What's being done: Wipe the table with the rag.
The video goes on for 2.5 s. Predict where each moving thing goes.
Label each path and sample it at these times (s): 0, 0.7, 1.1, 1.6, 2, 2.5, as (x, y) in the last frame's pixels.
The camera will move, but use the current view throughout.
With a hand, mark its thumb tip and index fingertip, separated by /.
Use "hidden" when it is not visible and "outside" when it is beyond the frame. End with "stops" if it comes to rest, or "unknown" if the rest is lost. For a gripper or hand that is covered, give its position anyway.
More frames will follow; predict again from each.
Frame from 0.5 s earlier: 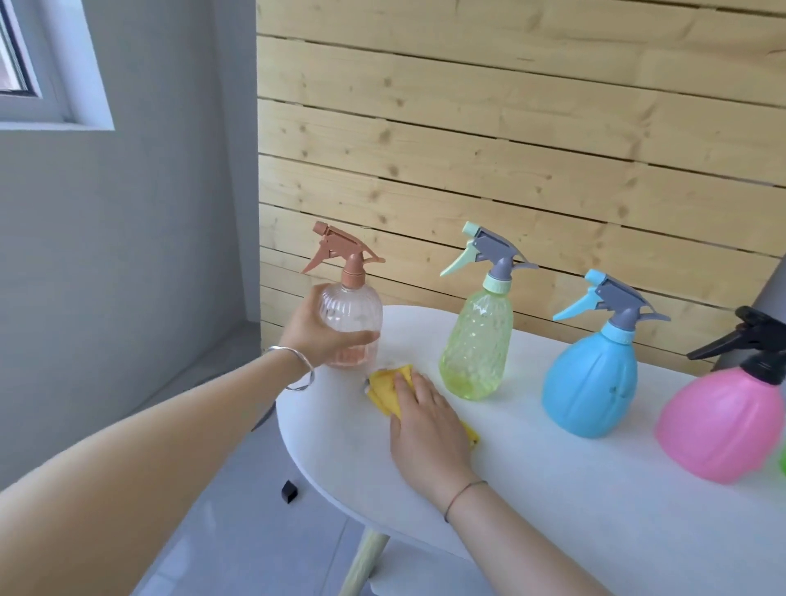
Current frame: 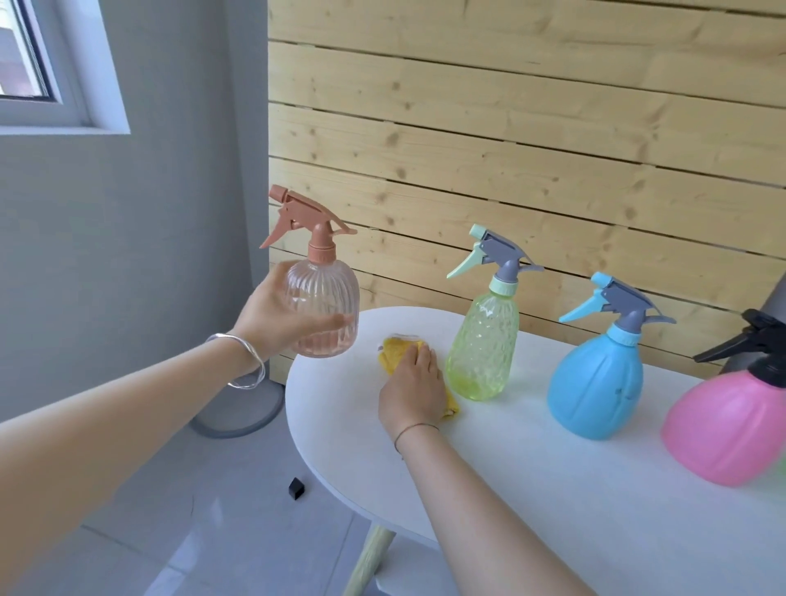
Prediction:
clear ribbed spray bottle with brown trigger: (322, 290) (405, 315) (405, 322) stops
yellow rag: (409, 365) (430, 428) (427, 428) (367, 420) (329, 352) (332, 393)
left hand: (352, 320)/(313, 265) (429, 339)/(389, 291) (425, 345)/(393, 297) (285, 299)/(292, 301) (235, 334)/(245, 326) (310, 368)/(328, 345)
right hand: (406, 371)/(419, 337) (435, 450)/(417, 402) (433, 464)/(411, 436) (373, 430)/(352, 383) (329, 358)/(337, 324) (340, 410)/(329, 367)

